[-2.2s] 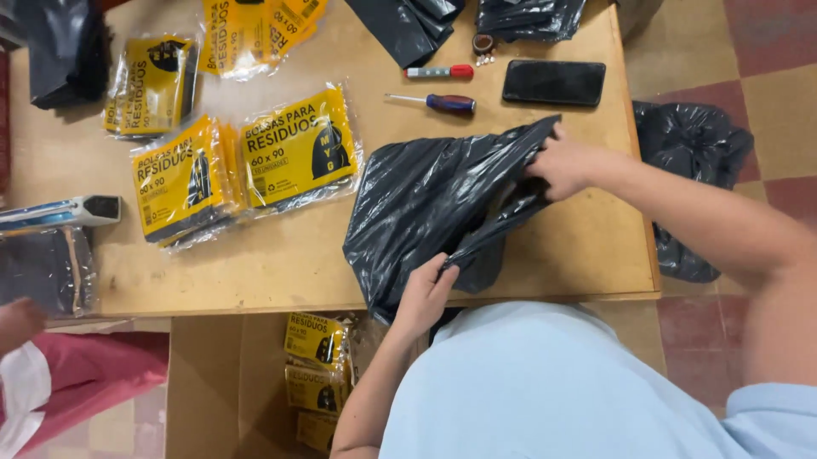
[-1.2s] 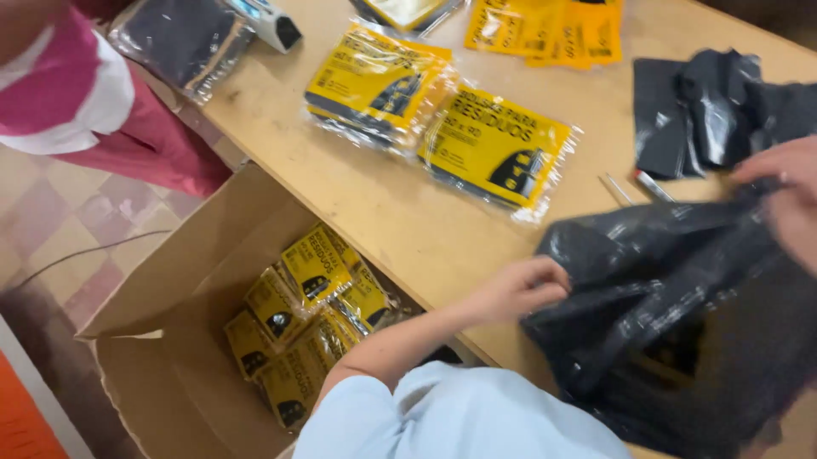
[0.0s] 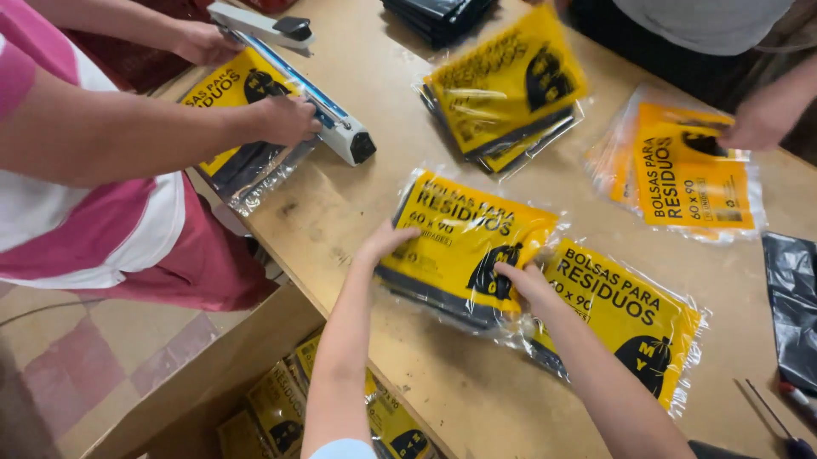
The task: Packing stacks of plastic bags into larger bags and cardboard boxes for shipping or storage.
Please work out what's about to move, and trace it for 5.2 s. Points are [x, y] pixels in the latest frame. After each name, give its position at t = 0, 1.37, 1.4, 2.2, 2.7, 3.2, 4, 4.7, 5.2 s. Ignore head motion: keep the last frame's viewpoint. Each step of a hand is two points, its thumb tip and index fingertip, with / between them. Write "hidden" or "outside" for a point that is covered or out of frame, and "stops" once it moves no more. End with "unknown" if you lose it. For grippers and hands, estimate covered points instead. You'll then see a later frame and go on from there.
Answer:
stack of yellow garbage bag packs: [462, 251] outside outside outside outside outside outside outside outside
left hand: [440, 234]/[416, 225] [502, 455]/[479, 420] [502, 454]/[479, 423] outside [510, 458]/[492, 438] outside/[511, 447] [511, 454]/[491, 436] outside outside
right hand: [480, 266]/[505, 264] outside outside outside outside outside outside outside outside

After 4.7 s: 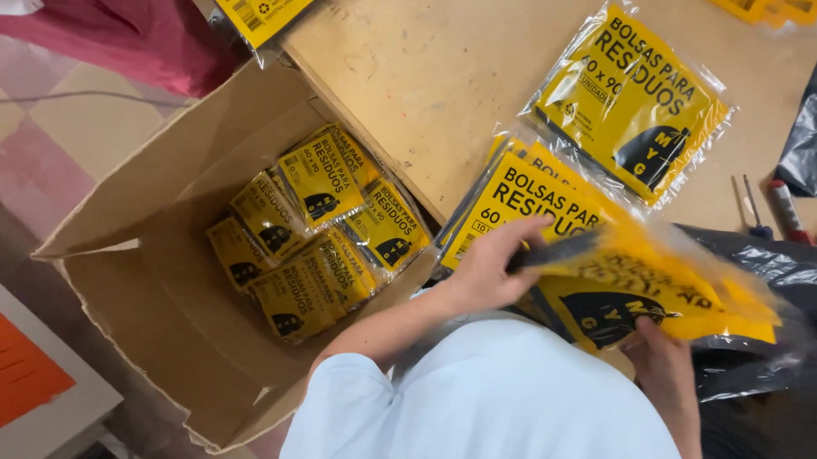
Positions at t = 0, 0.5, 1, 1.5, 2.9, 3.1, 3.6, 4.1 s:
stack of yellow garbage bag packs: [587, 261] [587, 253] [567, 246] [575, 245] [566, 240] stops
left hand: [539, 264]/[550, 221] [500, 239]/[492, 241] [497, 237]/[467, 203] [512, 230]/[496, 208] [512, 227]/[494, 207] [512, 230]/[491, 205] [512, 232]/[494, 207] [515, 239]/[504, 206]
right hand: [638, 316]/[650, 288] [652, 302]/[666, 281] [598, 288]/[623, 282] [592, 299]/[606, 283] [583, 291]/[596, 283] [583, 292]/[597, 286] [583, 292]/[594, 287] [584, 294]/[590, 293]

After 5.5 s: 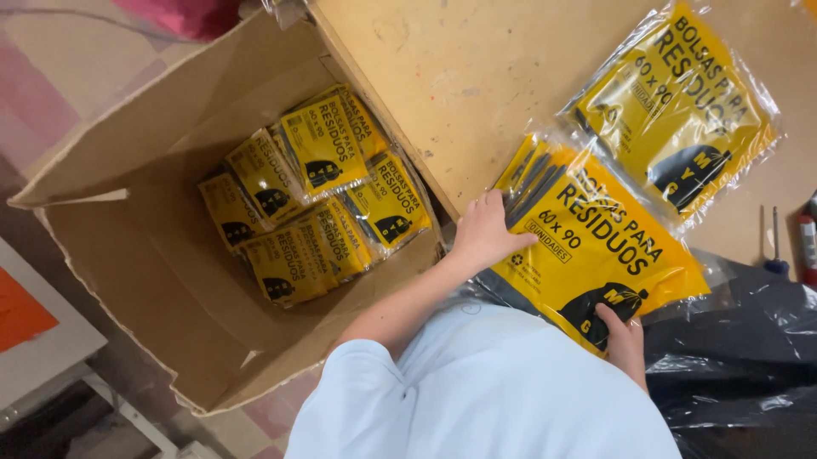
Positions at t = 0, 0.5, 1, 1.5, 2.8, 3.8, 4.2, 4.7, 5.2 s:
large black plastic bag: [735, 363] [735, 363] [735, 363] [735, 363] [718, 312] [716, 336] [714, 337] [683, 332] [714, 339]
stack of yellow garbage bag packs: [590, 245] [572, 248] [546, 249] [517, 278] [663, 372] [698, 364] [741, 383] [719, 351] [735, 367]
left hand: [539, 237]/[504, 199] [543, 239]/[501, 202] [463, 258]/[468, 250] [531, 322]/[534, 311] [641, 342]/[632, 319] [621, 423]/[630, 421] outside [741, 454]/[754, 450] outside
right hand: [589, 300]/[611, 296] [603, 289]/[621, 283] [609, 210]/[629, 193] [575, 314]/[572, 274] [704, 414]/[687, 400] [729, 398]/[731, 386] [679, 403]/[664, 389] [661, 451]/[694, 443] [709, 447]/[723, 437]

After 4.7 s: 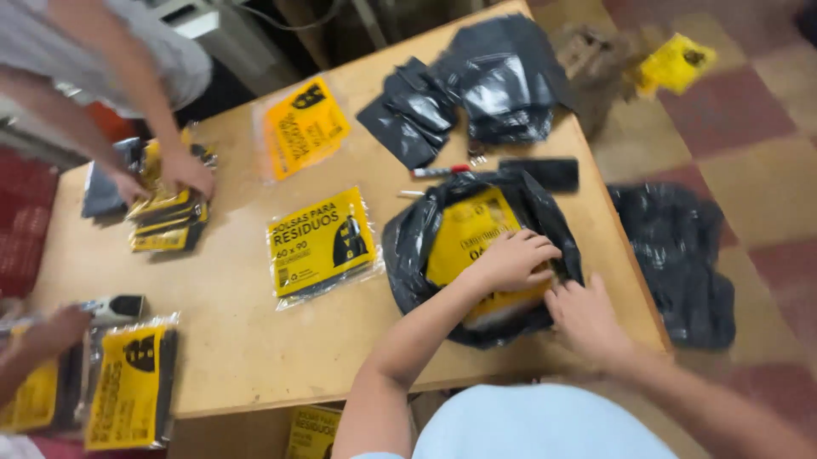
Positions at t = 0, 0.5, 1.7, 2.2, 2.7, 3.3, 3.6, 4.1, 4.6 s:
large black plastic bag: [483, 259] [503, 237] [445, 289] [481, 290] [449, 277] [455, 284] [453, 283] [455, 279] [463, 290]
stack of yellow garbage bag packs: [483, 249] [496, 242] [412, 303] [453, 298] [392, 294] [392, 294] [392, 294] [392, 294] hidden
left hand: [548, 273]/[557, 257] [427, 178]/[433, 182] [278, 345]/[326, 327] [374, 240]/[382, 243] [344, 287]/[371, 289] [313, 336]/[312, 346] [273, 349]/[280, 353] [416, 352]/[345, 263] [425, 319]/[418, 292]
right hand: [557, 330]/[551, 300] [582, 279]/[564, 268] [510, 196]/[495, 167] [535, 139]/[523, 137] [527, 195]/[521, 204] [580, 236]/[575, 239] [607, 230]/[599, 207] [458, 321]/[474, 327] [469, 292]/[456, 282]

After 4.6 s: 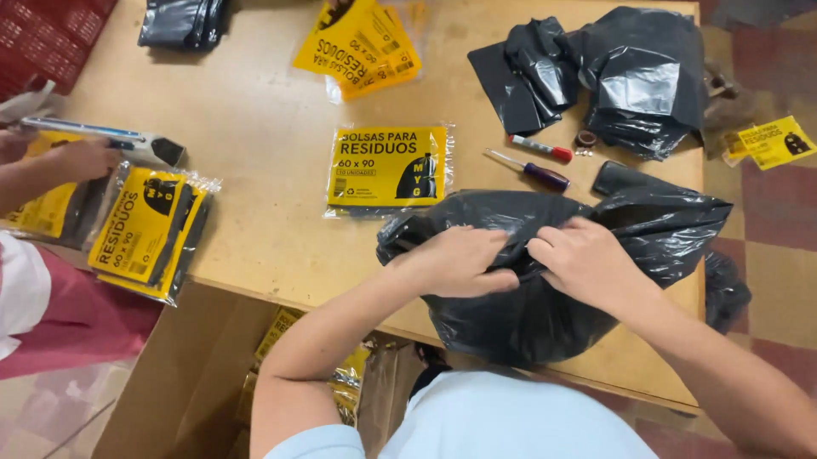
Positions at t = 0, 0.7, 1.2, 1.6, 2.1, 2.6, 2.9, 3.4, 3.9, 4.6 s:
large black plastic bag: [543, 268] [530, 277] [527, 272] [535, 259] [499, 239] [541, 265] [534, 281] [539, 283] [539, 281] [537, 273]
blue and red handled screwdriver: [531, 171] [531, 171] [531, 171] [531, 171] [524, 161] [532, 129] [589, 162] [649, 222] [601, 312] [670, 196]
left hand: [520, 280]/[505, 252] [514, 277]/[516, 242] [514, 300]/[496, 220] [509, 269]/[508, 271] [510, 263]/[506, 269] [510, 263]/[509, 272] [518, 259]/[515, 271] [511, 261]/[514, 265] [510, 259]/[514, 249] [503, 268]/[516, 260]
right hand: [550, 272]/[546, 257] [547, 280]/[532, 264] [546, 270]/[533, 263] [535, 283]/[542, 272] [543, 164]/[545, 164] [551, 147]/[554, 128] [614, 145]/[610, 138] [693, 189]/[687, 181] [604, 320]/[615, 289] [719, 172]/[725, 191]

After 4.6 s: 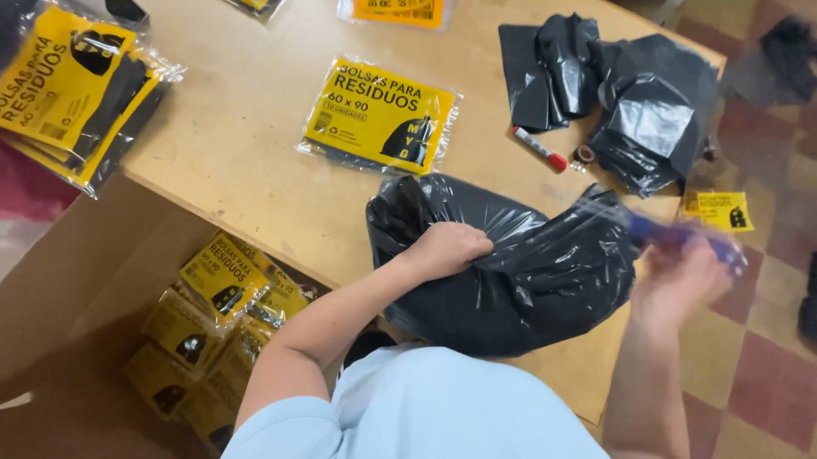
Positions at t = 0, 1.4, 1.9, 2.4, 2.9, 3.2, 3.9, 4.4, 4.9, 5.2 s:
large black plastic bag: [500, 268] [488, 276] [477, 274] [475, 274] [476, 269] [479, 268] [475, 274] [476, 271] [483, 261] [476, 266]
blue and red handled screwdriver: [657, 232] [518, 174] stops
left hand: [469, 253]/[484, 249] [462, 258]/[471, 257] [423, 248]/[427, 244] [425, 248]/[429, 245] [441, 283]/[457, 238] [447, 244]/[434, 248] [442, 253]/[428, 245] [442, 254]/[420, 252] [458, 267]/[459, 229] [441, 253]/[446, 246]
right hand: [707, 224]/[703, 243] [494, 296]/[500, 257] [508, 271]/[504, 265] [505, 278]/[509, 265] [489, 288]/[503, 241] [509, 265]/[511, 264] [507, 262]/[519, 275] [504, 271]/[512, 287] [509, 271]/[522, 249] [516, 272]/[520, 271]

